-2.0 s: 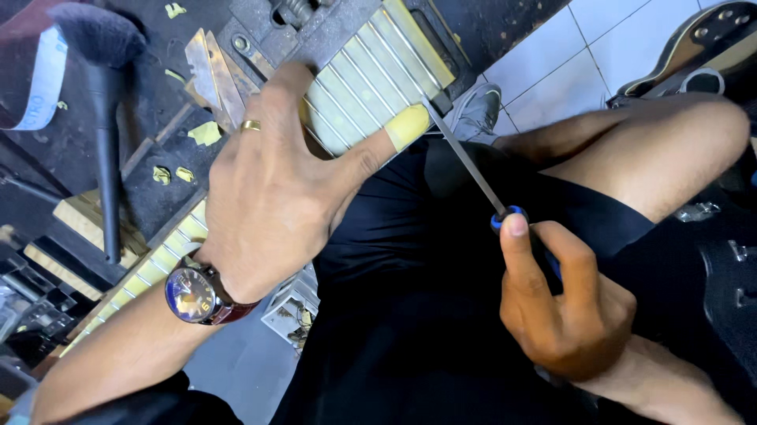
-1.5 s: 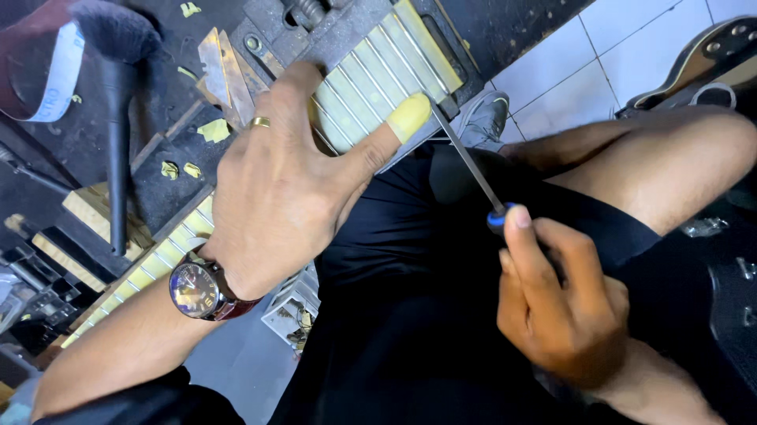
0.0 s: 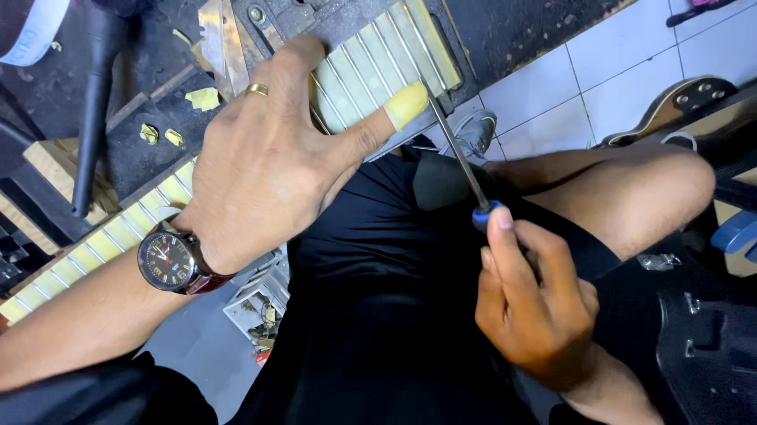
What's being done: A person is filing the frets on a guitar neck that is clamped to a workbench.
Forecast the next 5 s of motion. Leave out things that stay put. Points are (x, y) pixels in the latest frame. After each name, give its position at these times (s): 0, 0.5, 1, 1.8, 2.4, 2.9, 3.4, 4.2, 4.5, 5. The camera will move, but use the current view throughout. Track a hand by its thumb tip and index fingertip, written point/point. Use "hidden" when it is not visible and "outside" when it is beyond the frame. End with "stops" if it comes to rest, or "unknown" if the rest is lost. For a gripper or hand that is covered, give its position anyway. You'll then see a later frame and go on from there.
metal file with black and blue handle: (478, 191) (472, 185) (440, 120) (430, 102) (431, 102) (425, 101) (446, 144) (428, 103) (498, 155) (479, 186)
left hand: (381, 125)/(407, 81) (388, 124)/(317, 56) (371, 129)/(398, 79) (370, 125)/(404, 71) (366, 129)/(378, 87) (369, 134)/(378, 83) (365, 136)/(380, 82) (369, 138)/(378, 95) (370, 122)/(405, 84) (391, 122)/(314, 56)
right hand: (486, 238)/(494, 199) (487, 226)/(483, 205) (475, 180)/(453, 138) (450, 169)/(449, 126) (465, 175)/(445, 126) (470, 185)/(431, 132) (478, 216)/(450, 160) (461, 186)/(441, 127) (518, 220)/(524, 167) (500, 241)/(504, 201)

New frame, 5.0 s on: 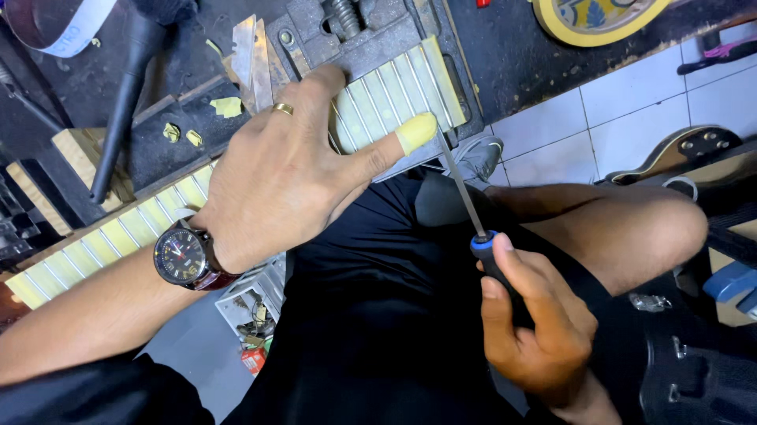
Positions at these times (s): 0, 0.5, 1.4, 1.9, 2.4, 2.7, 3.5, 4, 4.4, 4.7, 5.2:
metal file with black and blue handle: (475, 221) (466, 203) (468, 206) (466, 200) (470, 206) (459, 184) (457, 167) (471, 198) (458, 162) (461, 191) (464, 179)
left hand: (399, 154)/(335, 85) (370, 138)/(422, 116) (386, 159)/(392, 97) (385, 153)/(419, 113) (398, 166)/(324, 107) (387, 150)/(422, 100) (387, 160)/(406, 103) (390, 163)/(397, 121) (386, 159)/(415, 123) (392, 158)/(413, 113) (384, 152)/(419, 124)
right hand: (490, 274)/(497, 237) (476, 254)/(486, 215) (484, 253)/(489, 215) (481, 252)/(486, 212) (490, 259)/(492, 214) (484, 253)/(484, 199) (479, 232)/(478, 187) (496, 254)/(493, 209) (473, 226)/(474, 184) (470, 241)/(472, 210) (486, 243)/(490, 191)

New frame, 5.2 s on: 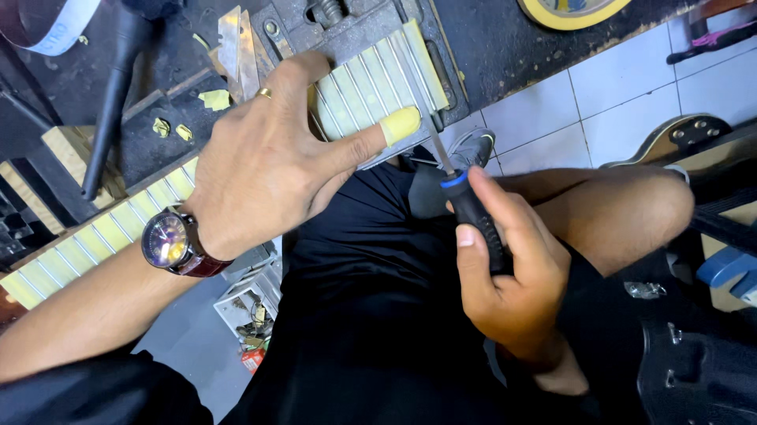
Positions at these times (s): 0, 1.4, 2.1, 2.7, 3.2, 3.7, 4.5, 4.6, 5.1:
metal file with black and blue handle: (447, 164) (435, 147) (461, 200) (457, 196) (449, 168) (457, 171) (481, 144) (502, 148) (472, 169)
left hand: (369, 141)/(401, 112) (352, 130)/(402, 94) (365, 138)/(394, 91) (375, 152)/(406, 109) (368, 142)/(397, 99) (377, 148)/(319, 84) (391, 157)/(390, 102) (426, 243)/(388, 186) (307, 271)/(304, 261)
right hand: (471, 226)/(473, 175) (456, 213)/(456, 160) (480, 253)/(483, 200) (480, 251)/(482, 206) (472, 234)/(471, 183) (490, 232)/(489, 177) (491, 209)/(495, 159) (508, 209)/(521, 159) (482, 230)/(502, 177)

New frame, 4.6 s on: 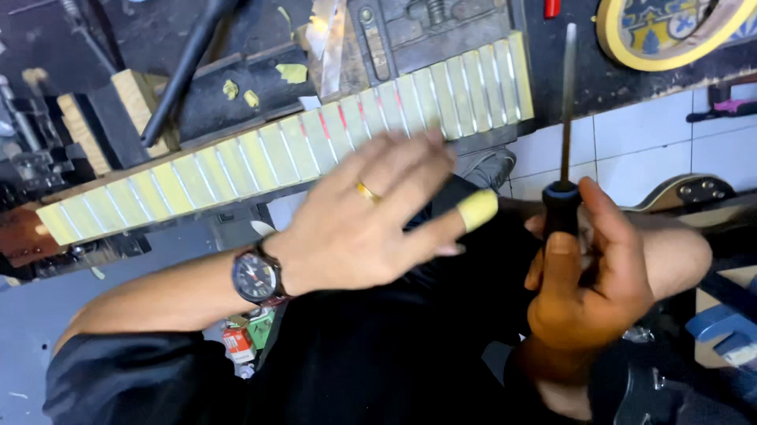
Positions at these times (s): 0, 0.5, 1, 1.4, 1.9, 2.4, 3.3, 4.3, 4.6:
metal file with black and blue handle: (564, 168) (528, 183) (516, 174) (519, 163) (530, 165) (534, 169) (537, 201) (513, 209) (507, 167)
left hand: (474, 244)/(457, 183) (358, 251)/(355, 241) (318, 199)/(293, 199) (309, 214)/(291, 218) (301, 186)/(286, 201) (306, 175)/(295, 182) (446, 142)/(451, 97) (448, 128)/(496, 115) (437, 126)/(497, 109)
right hand: (560, 226)/(580, 181) (528, 242)/(556, 195) (513, 238)/(539, 190) (518, 222)/(541, 178) (528, 226)/(552, 179) (530, 227)/(557, 184) (535, 266)/(563, 218) (515, 271)/(528, 231) (516, 237)/(529, 194)

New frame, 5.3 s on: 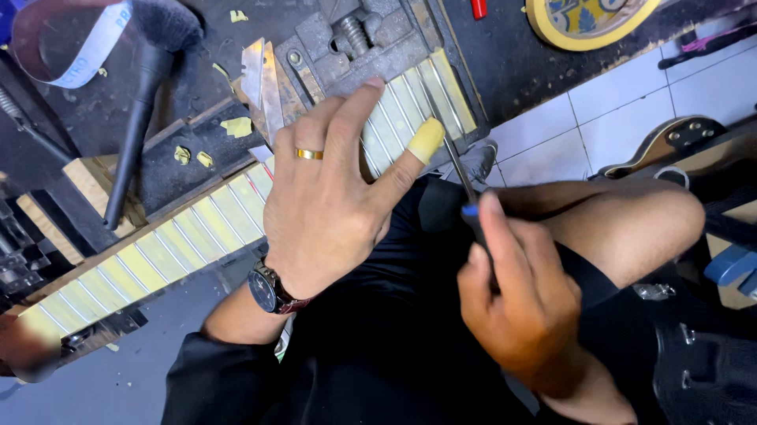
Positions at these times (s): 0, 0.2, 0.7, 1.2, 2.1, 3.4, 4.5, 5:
metal file with black and blue handle: (467, 189) (464, 177) (472, 211) (482, 236) (480, 218) (451, 137) (483, 220) (462, 173)
left hand: (411, 151)/(438, 129) (386, 149)/(432, 126) (406, 156)/(435, 129) (418, 166)/(371, 97) (401, 158)/(430, 143) (420, 158)/(375, 96) (399, 152)/(441, 131) (402, 147)/(435, 122)
right hand: (483, 250)/(489, 202) (477, 231)/(470, 192) (487, 267)/(469, 222) (486, 273)/(480, 243) (493, 266)/(493, 238) (471, 208)/(475, 154) (492, 270)/(502, 232) (477, 242)/(486, 194)

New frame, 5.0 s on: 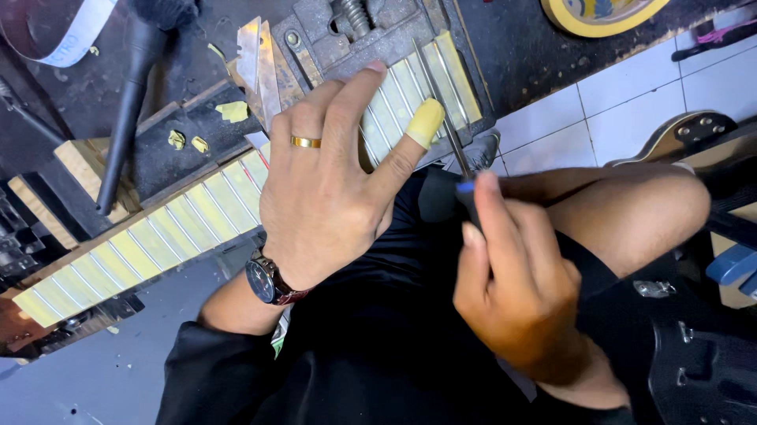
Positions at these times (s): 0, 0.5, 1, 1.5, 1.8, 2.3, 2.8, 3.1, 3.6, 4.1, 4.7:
metal file with black and blue handle: (462, 164) (451, 133) (471, 183) (490, 185) (490, 213) (488, 211) (484, 197) (464, 149) (463, 145) (484, 191) (489, 167)
left hand: (400, 134)/(435, 108) (415, 133)/(432, 103) (412, 136)/(430, 105) (399, 132)/(440, 113) (409, 137)/(438, 112) (426, 149)/(373, 81) (413, 139)/(448, 117) (413, 140)/(447, 119) (407, 143)/(447, 118) (411, 142)/(447, 119) (404, 133)/(448, 121)
right hand: (475, 236)/(486, 187) (471, 205)/(479, 151) (483, 247)/(494, 197) (524, 238)/(531, 187) (510, 264)/(514, 228) (506, 262)/(512, 224) (513, 249)/(516, 204) (486, 209)/(485, 171) (480, 205)/(481, 170) (502, 239)/(504, 202) (523, 231)/(521, 180)

